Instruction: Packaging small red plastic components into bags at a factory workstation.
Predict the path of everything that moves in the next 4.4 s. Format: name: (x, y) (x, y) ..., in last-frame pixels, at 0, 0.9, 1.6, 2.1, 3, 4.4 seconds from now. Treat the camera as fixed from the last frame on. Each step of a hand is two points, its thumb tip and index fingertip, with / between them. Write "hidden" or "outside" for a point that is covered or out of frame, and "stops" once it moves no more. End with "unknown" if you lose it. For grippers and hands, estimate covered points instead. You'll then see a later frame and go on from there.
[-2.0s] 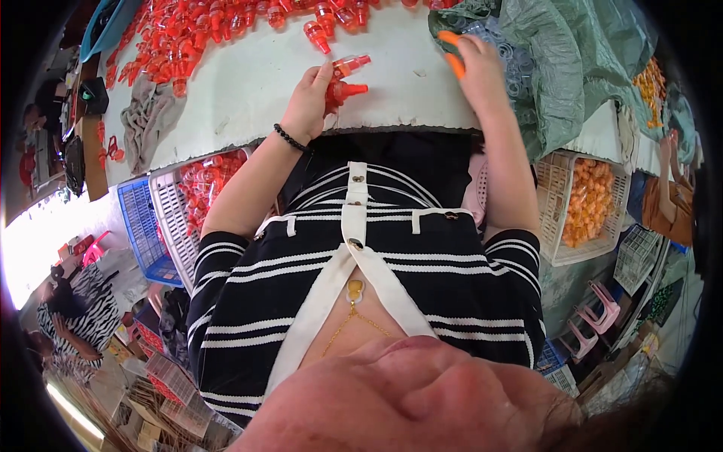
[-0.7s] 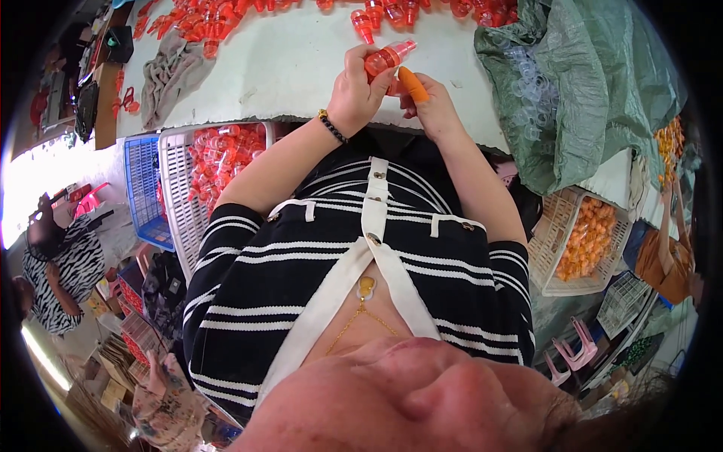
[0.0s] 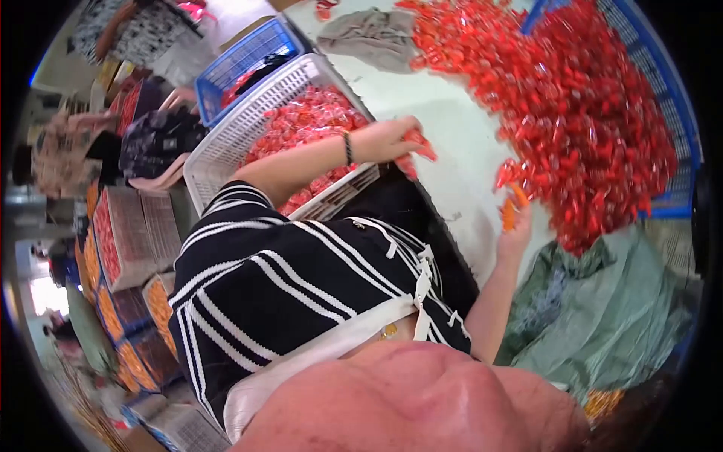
small red plastic bottle: hidden (497, 163) (489, 207) (482, 221) (489, 237) (494, 203)
small red plastic bottle: hidden hidden (469, 212) (463, 220) (470, 247) (481, 220)
small red plastic bottle: hidden (525, 214) (514, 282) stops
clear plastic cap: hidden hidden hidden hidden (494, 245) (505, 207)
left hand: (421, 145)/(420, 131) (493, 156)/(508, 158) (488, 200)/(490, 212) (484, 206)/(480, 219) (490, 244)/(497, 231) (499, 203)/(489, 206)
right hand: (505, 202)/(513, 188) (530, 221)/(536, 214) (517, 277)/(533, 280) (540, 277)/(551, 280) (495, 248)/(500, 239) (484, 237)/(499, 226)

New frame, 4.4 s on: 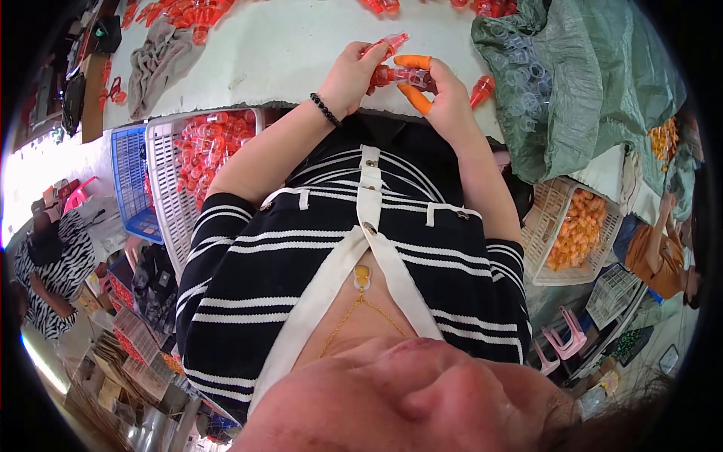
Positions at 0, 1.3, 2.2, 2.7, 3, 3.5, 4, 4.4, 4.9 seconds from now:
small red plastic bottle: (382, 49) (372, 43) (325, 66) hidden hidden hidden hidden hidden hidden
small red plastic bottle: (384, 76) (383, 77) (335, 100) hidden hidden hidden hidden hidden hidden
small red plastic bottle: (482, 90) (482, 90) (482, 90) (482, 90) (482, 90) (482, 90) (482, 90) (476, 94) (421, 69)
small red plastic bottle: hidden hidden hidden hidden hidden hidden hidden outside (377, 31)
clear plastic cap: (396, 41) (386, 34) (342, 56) hidden hidden hidden hidden hidden hidden
clear plastic cap: (416, 78) (400, 79) (350, 99) hidden hidden hidden hidden hidden hidden
left hand: (384, 44)/(383, 54) (377, 51)/(360, 41) (330, 77)/(317, 63) (245, 114)/(232, 94) (359, 65)/(367, 54) (393, 79)/(400, 78) (394, 70)/(397, 74) (354, 9)/outside (379, 26)/(377, 22)
right hand: (402, 87)/(403, 64) (388, 79)/(386, 65) (374, 91)/(370, 78) (401, 61)/(367, 67) (423, 52)/(363, 48) (374, 101)/(367, 61) (385, 97)/(388, 53) (480, 99)/(479, 84) (433, 73)/(436, 63)

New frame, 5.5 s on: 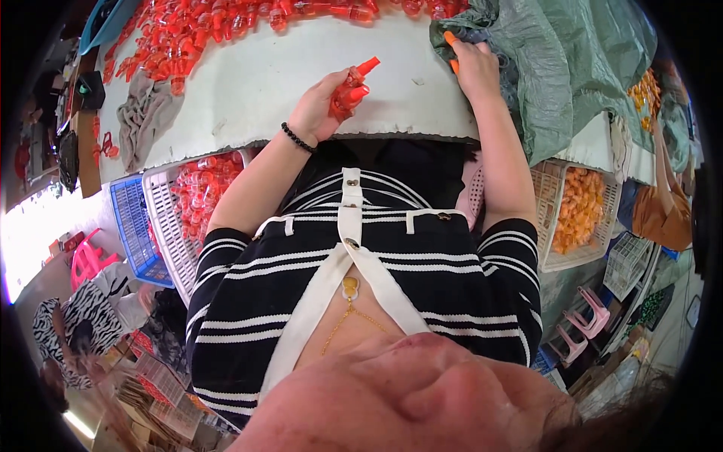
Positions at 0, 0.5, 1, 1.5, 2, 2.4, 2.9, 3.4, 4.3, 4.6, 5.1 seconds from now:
small red plastic bottle: (348, 98) (350, 114) (350, 120) (365, 119) (349, 88) (365, 91) (357, 96) (330, 117) hidden hidden hidden
small red plastic bottle: (356, 76) (371, 84) (375, 91) (379, 96) (345, 66) (355, 61) (355, 63) (326, 81) hidden hidden hidden
small red plastic bottle: hidden hidden hidden hidden hidden hidden hidden hidden (273, 18) (331, 55) (339, 68)
small red plastic bottle: hidden hidden hidden hidden hidden hidden hidden hidden (357, 24) (349, 57) (349, 84)
clear plastic cap: hidden (398, 76) (397, 86) (394, 94) (353, 55) (366, 49) (367, 52) (344, 69) hidden hidden hidden
clear plastic cap: hidden hidden hidden hidden hidden (439, 85) (377, 93) (345, 118) hidden hidden hidden
left hand: (343, 70)/(356, 71) (355, 75)/(377, 89) (363, 80)/(378, 98) (376, 106)/(376, 82) (338, 67)/(351, 77) (355, 62)/(357, 72) (356, 67)/(359, 77) (325, 96)/(316, 85) (290, 25)/(264, 9) (322, 59)/(329, 52) (336, 68)/(353, 68)
right hand: (457, 58)/(453, 40) (401, 90)/(397, 60) (399, 96)/(394, 66) (397, 89)/(389, 83) (494, 91)/(512, 77) (420, 92)/(439, 69) (371, 106)/(373, 77) (358, 105)/(352, 89) (362, 33)/(368, 22) (351, 71)/(358, 64) (493, 109)/(491, 95)

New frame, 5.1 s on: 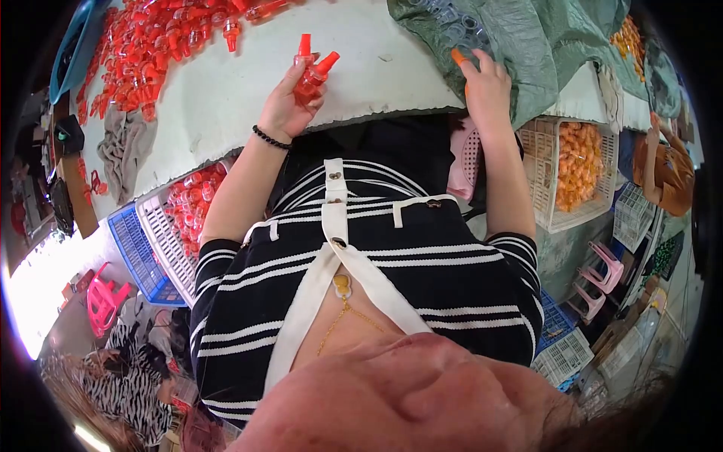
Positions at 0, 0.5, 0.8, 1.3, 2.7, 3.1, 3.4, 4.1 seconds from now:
small red plastic bottle: (303, 61) (326, 51) (326, 57) (351, 64) (349, 86) (345, 84) (348, 101) hidden
small red plastic bottle: (316, 75) (341, 80) (341, 83) (358, 90) (336, 119) (352, 116) hidden hidden
clear plastic cap: hidden (372, 69) (368, 75) hidden (347, 128) (363, 120) hidden hidden
clear plastic cap: hidden hidden hidden hidden (377, 76) (370, 77) (363, 98) hidden
left hand: (300, 61)/(318, 58) (330, 52)/(332, 56) (330, 58)/(339, 65) (351, 71)/(332, 49) (335, 72)/(355, 97) (354, 93)/(342, 79) (341, 115)/(335, 89) (193, 184)/(178, 169)
right hand: (472, 73)/(467, 59) (377, 76)/(376, 50) (364, 89)/(360, 56) (360, 84)/(354, 75) (374, 86)/(367, 57) (366, 85)/(359, 65) (362, 83)/(357, 93) (366, 43)/(360, 26)

